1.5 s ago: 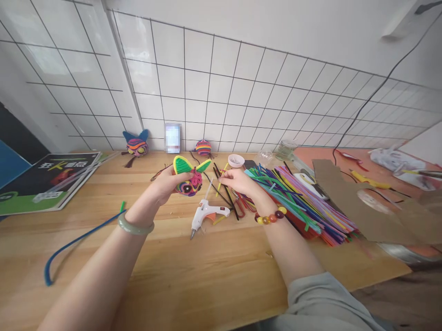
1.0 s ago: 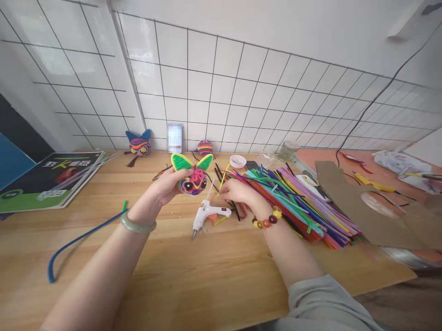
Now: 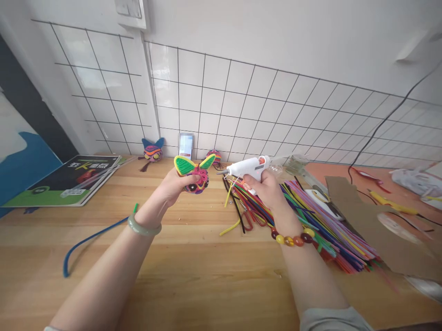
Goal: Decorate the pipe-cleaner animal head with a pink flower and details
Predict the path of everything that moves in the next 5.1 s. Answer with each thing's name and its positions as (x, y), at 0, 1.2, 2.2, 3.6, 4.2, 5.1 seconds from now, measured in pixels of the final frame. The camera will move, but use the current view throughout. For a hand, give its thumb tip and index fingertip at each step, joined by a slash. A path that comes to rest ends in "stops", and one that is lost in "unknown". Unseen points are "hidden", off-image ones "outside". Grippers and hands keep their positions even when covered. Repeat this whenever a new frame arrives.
pipe-cleaner animal head with green ears: (195, 176) (194, 175) (194, 175) (195, 176) (192, 176) (185, 168)
white hot glue gun: (249, 169) (232, 176) (232, 176) (230, 177) (240, 172) (189, 226)
left hand: (203, 177)/(201, 171) (204, 179)/(201, 171) (205, 180)/(201, 170) (203, 180)/(201, 173) (199, 179)/(196, 171) (196, 168)/(190, 160)
right hand: (244, 176)/(249, 183) (228, 184)/(227, 179) (228, 183)/(228, 179) (228, 184)/(228, 180) (232, 179)/(230, 181) (233, 199)/(233, 202)

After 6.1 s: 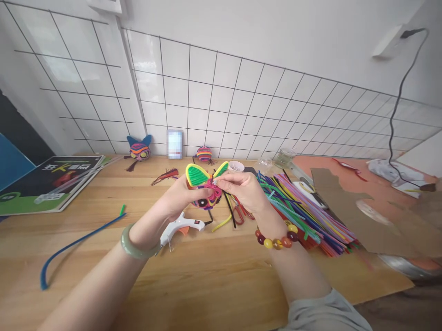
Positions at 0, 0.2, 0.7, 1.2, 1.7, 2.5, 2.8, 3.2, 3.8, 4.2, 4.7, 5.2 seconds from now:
pipe-cleaner animal head with green ears: (207, 188) (206, 187) (206, 186) (206, 186) (206, 187) (205, 187) (205, 187) (204, 187) (204, 188) (201, 187) (188, 176) (182, 170)
left hand: (216, 191)/(214, 185) (217, 190)/(212, 184) (219, 192)/(212, 186) (218, 192)/(214, 184) (211, 184)/(211, 184) (210, 183)/(210, 181) (210, 184)/(209, 184) (210, 184)/(209, 185) (204, 179)/(208, 183) (203, 180)/(206, 180) (185, 169)/(189, 171) (178, 163)/(183, 164)
right hand: (216, 184)/(213, 182) (215, 184)/(213, 183) (213, 186)/(215, 184) (211, 186)/(214, 185) (210, 184)/(214, 184) (210, 182)/(209, 181) (210, 182)/(210, 182) (210, 183)/(210, 183) (209, 183)/(209, 182) (208, 184)/(208, 183) (219, 170)/(220, 183) (196, 195)/(197, 195)

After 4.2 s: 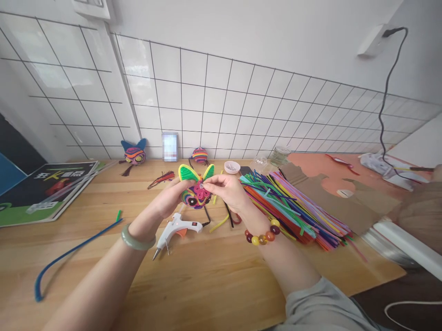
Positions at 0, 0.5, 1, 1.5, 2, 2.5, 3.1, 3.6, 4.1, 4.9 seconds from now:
pipe-cleaner animal head with green ears: (197, 188) (183, 178) (177, 173) (191, 181) (197, 185) (196, 186) (195, 187) (181, 176) (171, 168) (179, 169)
left hand: (198, 181)/(201, 182) (180, 172)/(184, 173) (173, 166)/(178, 166) (188, 173)/(192, 173) (194, 178)/(197, 178) (194, 178)/(197, 180) (193, 178)/(196, 180) (177, 168)/(184, 171) (168, 164)/(178, 163) (185, 179)/(186, 167)
right hand: (203, 186)/(203, 184) (213, 171)/(215, 184) (191, 197)/(193, 197) (202, 180)/(206, 185) (201, 181)/(205, 189) (200, 181)/(204, 191) (199, 182)/(205, 191) (207, 175)/(210, 189) (201, 180)/(204, 193) (197, 188)/(201, 179)

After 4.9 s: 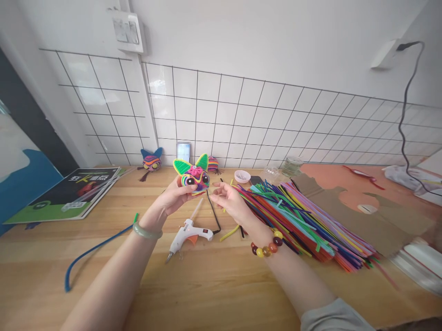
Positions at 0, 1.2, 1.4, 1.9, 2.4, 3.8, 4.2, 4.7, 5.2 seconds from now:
pipe-cleaner animal head with green ears: (193, 177) (209, 179) (208, 180) (205, 181) (205, 182) (206, 179) (215, 185) stops
left hand: (199, 186)/(200, 175) (212, 193)/(213, 177) (211, 191)/(211, 180) (205, 187)/(207, 180) (199, 179)/(207, 181) (214, 195)/(206, 177) (219, 202)/(214, 181) stops
right hand: (209, 195)/(213, 186) (215, 188)/(211, 184) (212, 190)/(211, 180) (209, 192)/(208, 182) (211, 191)/(208, 182) (213, 196)/(213, 175) (222, 182)/(218, 177) stops

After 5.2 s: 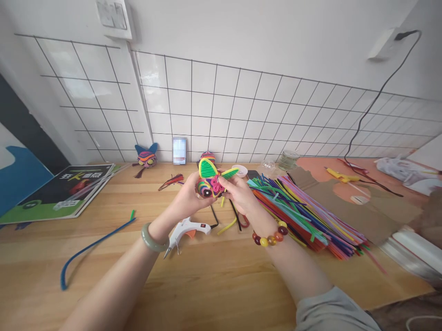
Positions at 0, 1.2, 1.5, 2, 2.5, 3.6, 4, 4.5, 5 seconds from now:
pipe-cleaner animal head with green ears: (212, 180) (212, 183) (210, 182) (211, 182) (202, 178) (202, 181) (201, 181) (197, 175) (204, 175)
left hand: (217, 197)/(213, 176) (218, 199)/(212, 181) (218, 199)/(211, 181) (217, 199)/(212, 182) (204, 178)/(207, 176) (202, 174)/(208, 180) (207, 178)/(208, 183) (204, 179)/(201, 173) (204, 179)/(206, 174)
right hand: (218, 177)/(216, 171) (215, 178)/(214, 179) (216, 177)/(213, 179) (215, 178)/(212, 180) (217, 177)/(211, 176) (210, 190)/(208, 184) (211, 189)/(209, 193) (227, 173)/(221, 176) (209, 187)/(208, 170)

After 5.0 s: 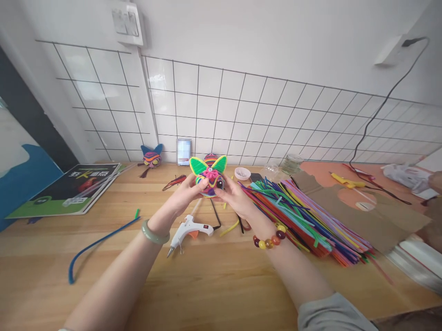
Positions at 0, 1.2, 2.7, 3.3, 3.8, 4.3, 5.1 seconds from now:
pipe-cleaner animal head with green ears: (209, 177) (203, 184) (202, 185) (201, 186) (200, 186) (202, 185) (227, 168)
left hand: (209, 180)/(211, 175) (205, 177)/(207, 179) (203, 178)/(206, 182) (203, 179)/(206, 183) (203, 179)/(205, 184) (198, 172)/(206, 180) (199, 172)/(203, 174)
right hand: (213, 188)/(212, 171) (206, 197)/(207, 177) (203, 198)/(205, 180) (203, 199)/(205, 183) (202, 200)/(205, 184) (206, 197)/(206, 179) (239, 174)/(224, 173)

